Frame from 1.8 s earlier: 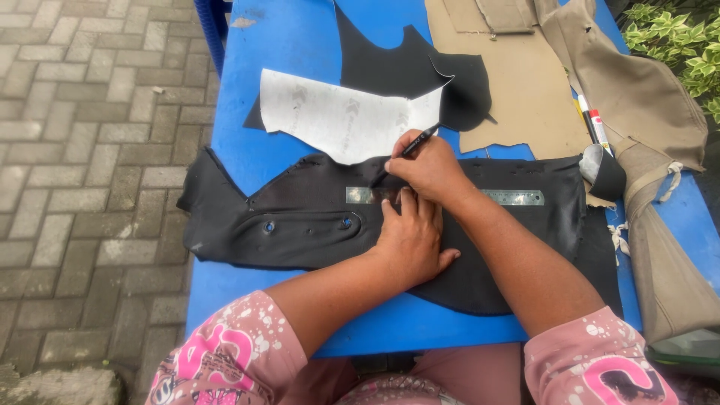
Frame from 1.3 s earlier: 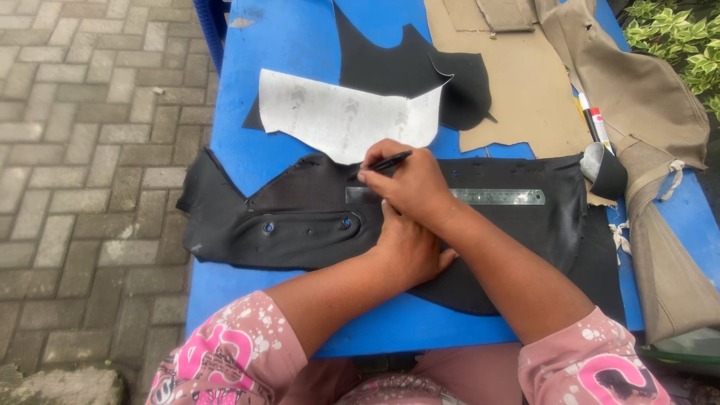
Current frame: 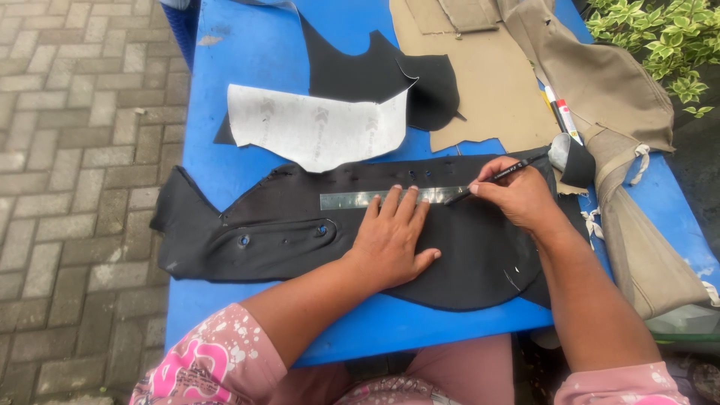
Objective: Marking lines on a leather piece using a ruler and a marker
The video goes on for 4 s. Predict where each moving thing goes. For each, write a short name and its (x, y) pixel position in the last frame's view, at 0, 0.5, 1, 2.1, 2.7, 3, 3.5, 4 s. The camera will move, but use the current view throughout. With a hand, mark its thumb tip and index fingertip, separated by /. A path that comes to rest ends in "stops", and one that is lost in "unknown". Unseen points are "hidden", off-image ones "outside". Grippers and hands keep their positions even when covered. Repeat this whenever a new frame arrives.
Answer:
black marker pen: (495, 178) (573, 179) (507, 169) (536, 195) (346, 166) (380, 163) (496, 152) (548, 153)
left hand: (438, 253)/(424, 202) (437, 251)/(421, 201) (438, 252)/(419, 204) (437, 253)/(418, 205) (442, 247)/(414, 213) (433, 253)/(416, 208) stops
right hand: (471, 188)/(478, 179) (544, 183)/(557, 179) (483, 175)/(493, 165) (509, 193)/(520, 190) (331, 176)/(336, 170) (366, 174)/(371, 166) (477, 163)/(484, 154) (526, 162)/(533, 156)

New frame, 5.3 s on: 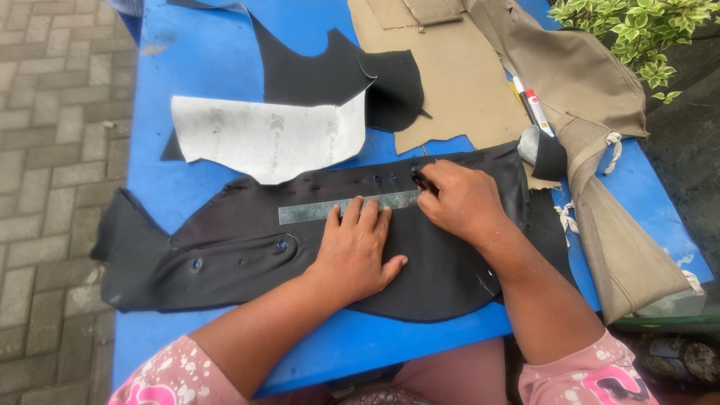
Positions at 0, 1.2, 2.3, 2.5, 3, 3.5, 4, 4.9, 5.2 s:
black marker pen: (424, 182) (463, 163) (419, 202) (474, 175) (417, 200) (488, 180) (529, 161) (416, 184) (367, 184)
left hand: (405, 260)/(385, 212) (406, 260)/(387, 210) (355, 204)/(360, 186) (357, 210)/(362, 190) (359, 212)/(364, 191) (358, 210)/(363, 192) (359, 208)/(365, 201) (409, 272)/(394, 223) (409, 272)/(395, 219)
right hand: (426, 189)/(430, 193) (444, 173)/(441, 167) (397, 209)/(397, 203) (450, 183)/(447, 178) (399, 209)/(398, 204) (468, 191)/(465, 185) (516, 169)/(511, 171) (391, 187)/(389, 174) (346, 194)/(353, 181)

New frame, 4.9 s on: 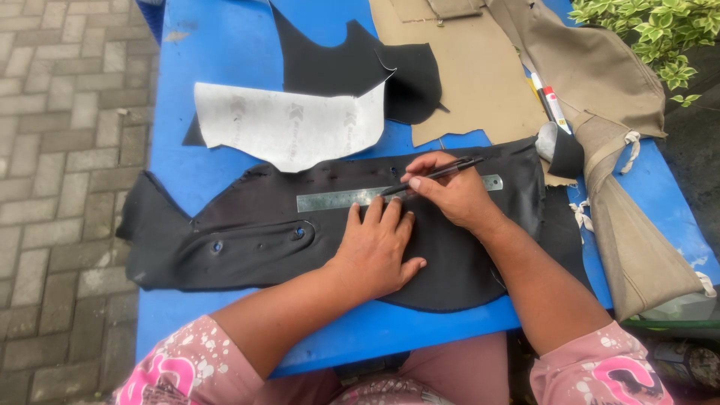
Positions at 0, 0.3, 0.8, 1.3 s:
black marker pen: (433, 177) (384, 175) (339, 169) (452, 157)
right hand: (408, 179)/(407, 166) (363, 184)/(371, 171) (321, 179)/(324, 170) (431, 165)/(436, 158)

